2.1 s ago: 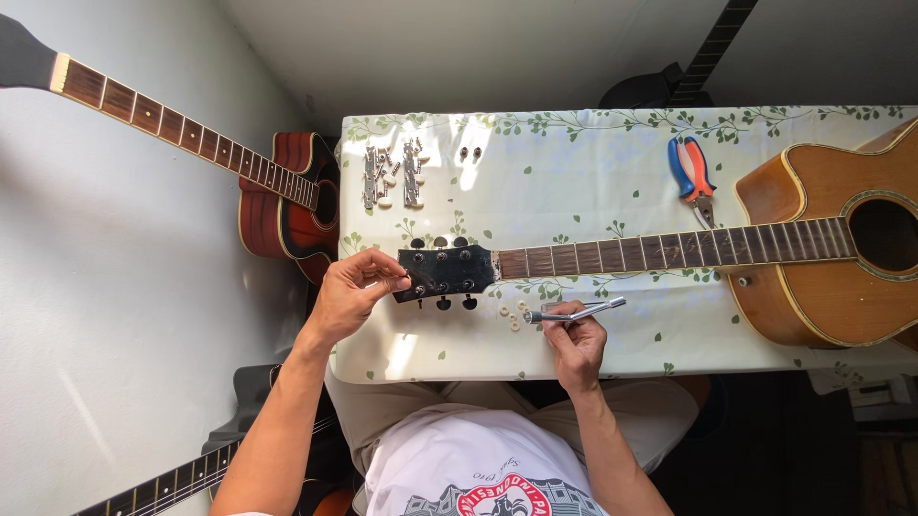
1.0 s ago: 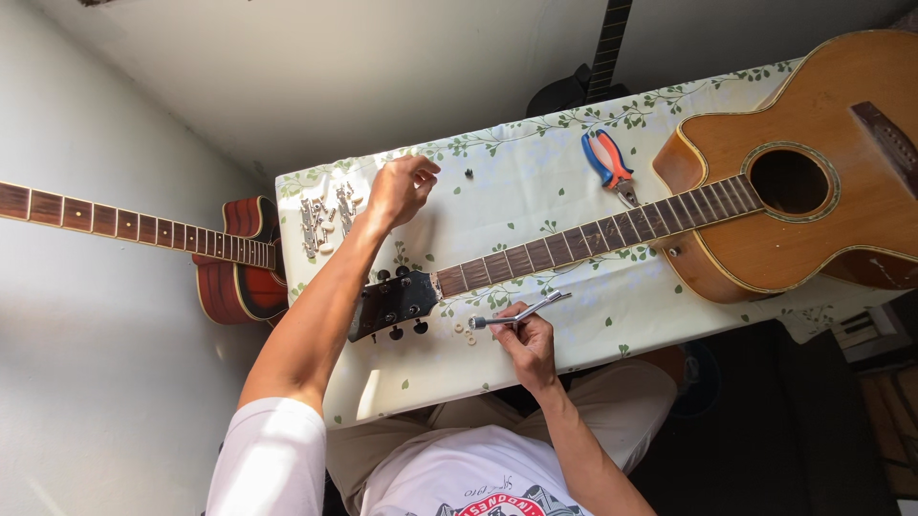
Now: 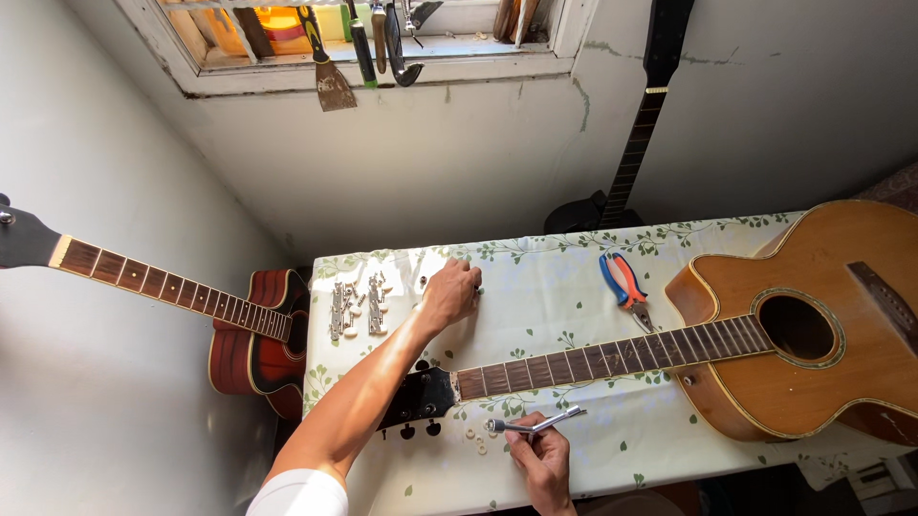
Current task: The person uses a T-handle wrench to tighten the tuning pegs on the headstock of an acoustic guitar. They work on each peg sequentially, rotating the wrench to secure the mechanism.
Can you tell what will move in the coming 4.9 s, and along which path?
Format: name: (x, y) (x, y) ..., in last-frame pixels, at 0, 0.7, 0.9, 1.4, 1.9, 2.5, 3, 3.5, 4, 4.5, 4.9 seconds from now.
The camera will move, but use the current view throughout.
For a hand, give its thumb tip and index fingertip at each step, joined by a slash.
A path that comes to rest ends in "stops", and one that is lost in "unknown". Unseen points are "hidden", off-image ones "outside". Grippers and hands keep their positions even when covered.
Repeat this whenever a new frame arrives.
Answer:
chrome T-handle socket wrench: (532, 429) (537, 431) (532, 425) (457, 407) (407, 365) (393, 360) (387, 377) (384, 379) (371, 367) stops
small black tuner bushing nut: (478, 290) (455, 275) stops
left hand: (473, 290)/(473, 283) (463, 283)/(456, 267) (437, 270)/(425, 259) (364, 412)/(366, 403) (367, 416)/(364, 413) (387, 390)/(386, 374) (395, 388)/(401, 377) (412, 386)/(410, 375) (410, 385)/(406, 385) (402, 379)/(403, 393) (404, 378)/(406, 390)
right hand: (510, 434)/(513, 440) (516, 434)/(517, 439) (529, 432)/(508, 428) (440, 413)/(440, 399) (398, 370)/(395, 359) (391, 367)/(386, 369) (391, 378)/(385, 385) (386, 391)/(379, 384) (405, 354)/(411, 402) (403, 347)/(412, 394) (405, 349)/(422, 392)

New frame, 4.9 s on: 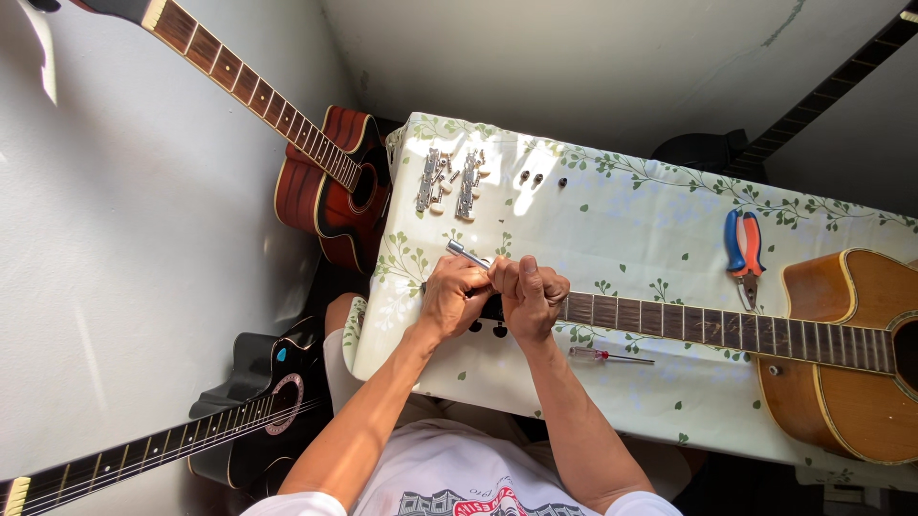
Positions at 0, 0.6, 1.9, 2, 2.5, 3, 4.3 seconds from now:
chrome T-handle socket wrench: (483, 264) (484, 263) (485, 265) (483, 269) (480, 276) (506, 289) (521, 266)
left hand: (495, 280)/(494, 293) (496, 282)/(501, 287) (497, 284)/(490, 298) (497, 287)/(490, 302) (500, 287)/(489, 300) (512, 299)/(510, 296) (480, 297)/(494, 279)
right hand: (527, 258)/(528, 307) (522, 258)/(530, 304) (520, 262)/(535, 302) (520, 259)/(538, 301) (510, 233)/(538, 273) (545, 245)/(525, 225) (445, 337)/(449, 303)

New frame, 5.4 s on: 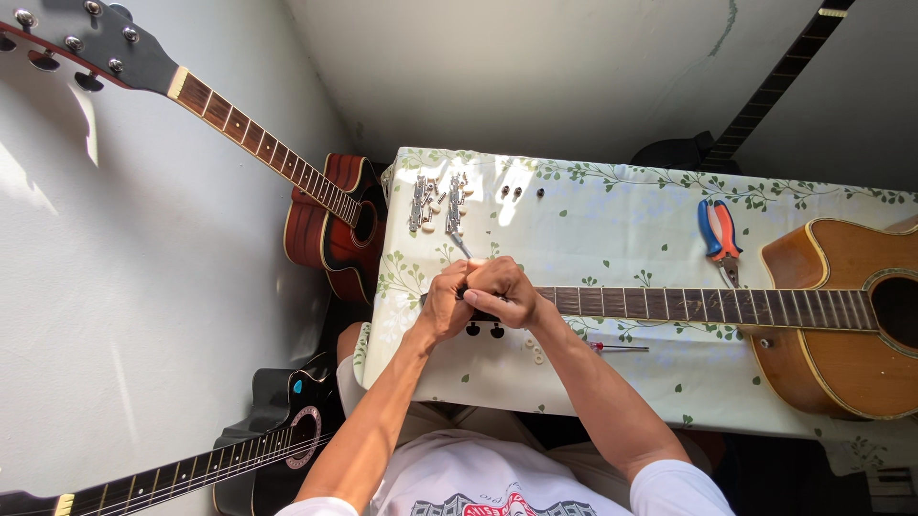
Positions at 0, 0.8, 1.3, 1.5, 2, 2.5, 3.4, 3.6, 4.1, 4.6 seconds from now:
chrome T-handle socket wrench: (466, 254) (486, 273) (490, 272) (495, 272) (492, 267) (490, 258) (492, 273) stops
left hand: (486, 290)/(471, 304) (500, 288)/(492, 285) (493, 284)/(493, 283) (494, 285)/(493, 285) (491, 277)/(485, 289) (491, 279)/(493, 278) (496, 286)/(485, 286) (491, 282)/(488, 284) (499, 285)/(491, 282) (498, 285)/(496, 279)
right hand: (466, 289)/(497, 312) (483, 284)/(491, 278) (488, 276)/(491, 279) (489, 274)/(497, 276) (483, 272)/(484, 265) (487, 263)/(486, 261) (479, 284)/(477, 269) (479, 279)/(477, 272) (499, 284)/(496, 261) (489, 275)/(491, 277)

